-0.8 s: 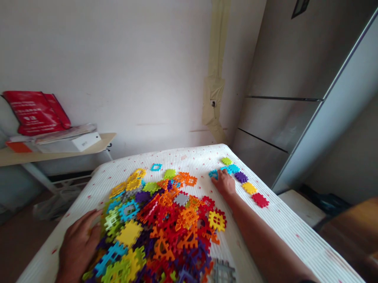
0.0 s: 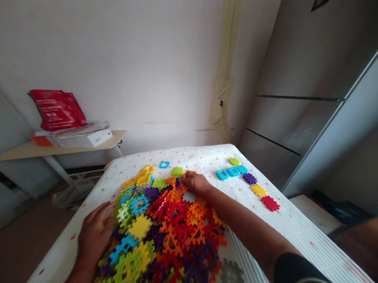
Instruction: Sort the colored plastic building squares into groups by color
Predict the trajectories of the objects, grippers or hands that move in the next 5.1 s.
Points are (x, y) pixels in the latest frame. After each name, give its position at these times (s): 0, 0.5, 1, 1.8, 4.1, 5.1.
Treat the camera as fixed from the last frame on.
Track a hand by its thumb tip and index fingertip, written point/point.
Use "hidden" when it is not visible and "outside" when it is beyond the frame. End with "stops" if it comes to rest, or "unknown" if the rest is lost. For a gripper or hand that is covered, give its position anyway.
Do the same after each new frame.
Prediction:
blue open-frame building square: (180, 182) hidden hidden (205, 180) (233, 171) (233, 171)
left hand: (111, 215)/(115, 204) (110, 214)/(115, 204) (109, 214)/(113, 205) (110, 215)/(114, 204) (110, 214)/(112, 205) (108, 213)/(107, 208)
right hand: (185, 186)/(184, 185) (184, 185)/(184, 186) (183, 186)/(181, 185) (209, 178)/(207, 175) (234, 174)/(235, 172) (186, 189)/(185, 182)

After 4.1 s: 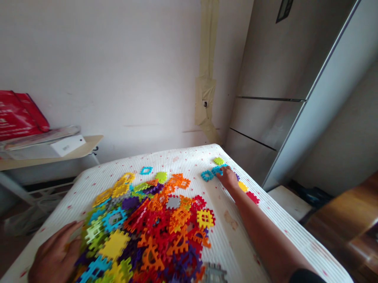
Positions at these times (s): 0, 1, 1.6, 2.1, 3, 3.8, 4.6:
blue open-frame building square: (146, 171) (146, 171) (146, 171) (146, 171) hidden (123, 238) (211, 198)
left hand: (76, 235)/(80, 224) (73, 235)/(74, 228) (72, 236)/(75, 228) (67, 238)/(71, 229) (74, 238)/(79, 226) (77, 235)/(84, 226) (77, 232)/(83, 229)
right hand: (218, 173)/(219, 172) (169, 195)/(169, 187) (161, 218)/(161, 208) (110, 263)/(111, 247) (140, 193)/(144, 194) (128, 277)/(137, 255) (219, 191)/(217, 191)

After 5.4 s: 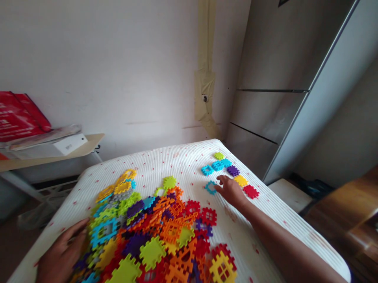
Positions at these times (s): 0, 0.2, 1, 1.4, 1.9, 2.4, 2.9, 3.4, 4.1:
blue open-frame building square: (211, 188) (211, 188) (208, 168) stops
left hand: (84, 226)/(87, 222) (84, 227)/(86, 222) (84, 227)/(88, 223) (86, 226)/(89, 224) (86, 226)/(89, 223) (81, 231)/(84, 222) (77, 213)/(79, 206) (135, 186)/(121, 178) (133, 183)/(136, 173)
right hand: (217, 186)/(216, 182) (215, 190)/(216, 183) (209, 172)/(210, 167) (207, 172)/(209, 168) (207, 172)/(209, 169) (200, 176)/(199, 174) (193, 189)/(193, 191) stops

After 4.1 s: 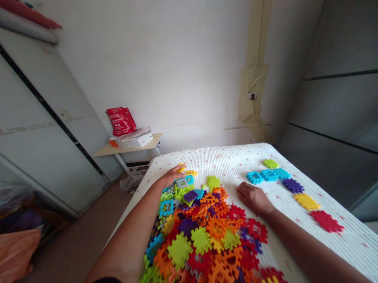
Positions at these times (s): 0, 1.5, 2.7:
left hand: (185, 175)/(186, 167) (201, 198)/(200, 200) (122, 213)/(125, 210)
right hand: (239, 191)/(239, 195) (239, 191)/(239, 195) (204, 199)/(200, 190)

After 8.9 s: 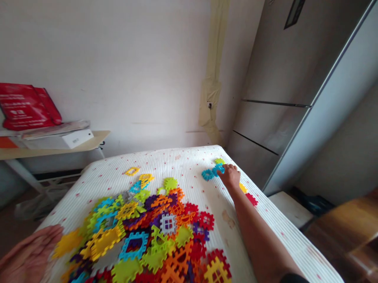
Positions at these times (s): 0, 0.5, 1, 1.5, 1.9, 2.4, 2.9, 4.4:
right hand: (220, 170)/(223, 167) (217, 172)/(221, 170) (216, 172)/(220, 170) (216, 172)/(221, 170) (204, 173)/(203, 172) (187, 190)/(188, 193) stops

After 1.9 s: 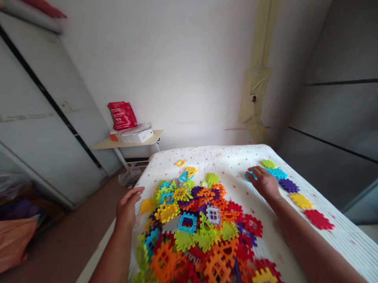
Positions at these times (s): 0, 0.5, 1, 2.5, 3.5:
blue open-frame building square: hidden hidden hidden (194, 167) (213, 198)
blue open-frame building square: hidden hidden hidden (193, 178) (206, 205)
left hand: (142, 191)/(142, 189) (186, 175)/(185, 171) (190, 176)/(187, 171) (191, 173)/(193, 164) (210, 198)/(209, 190)
right hand: (248, 173)/(247, 172) (229, 187)/(230, 191) (229, 187)/(231, 191) (229, 186)/(230, 189) (220, 197)/(213, 193)

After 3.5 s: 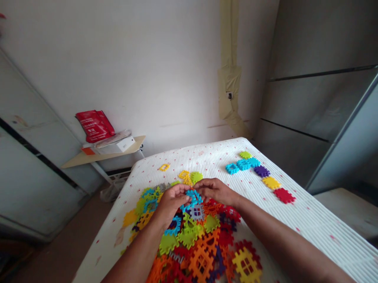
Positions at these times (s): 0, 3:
blue open-frame building square: (194, 197) (232, 166)
right hand: (199, 195)/(194, 192) (231, 169)/(235, 167)

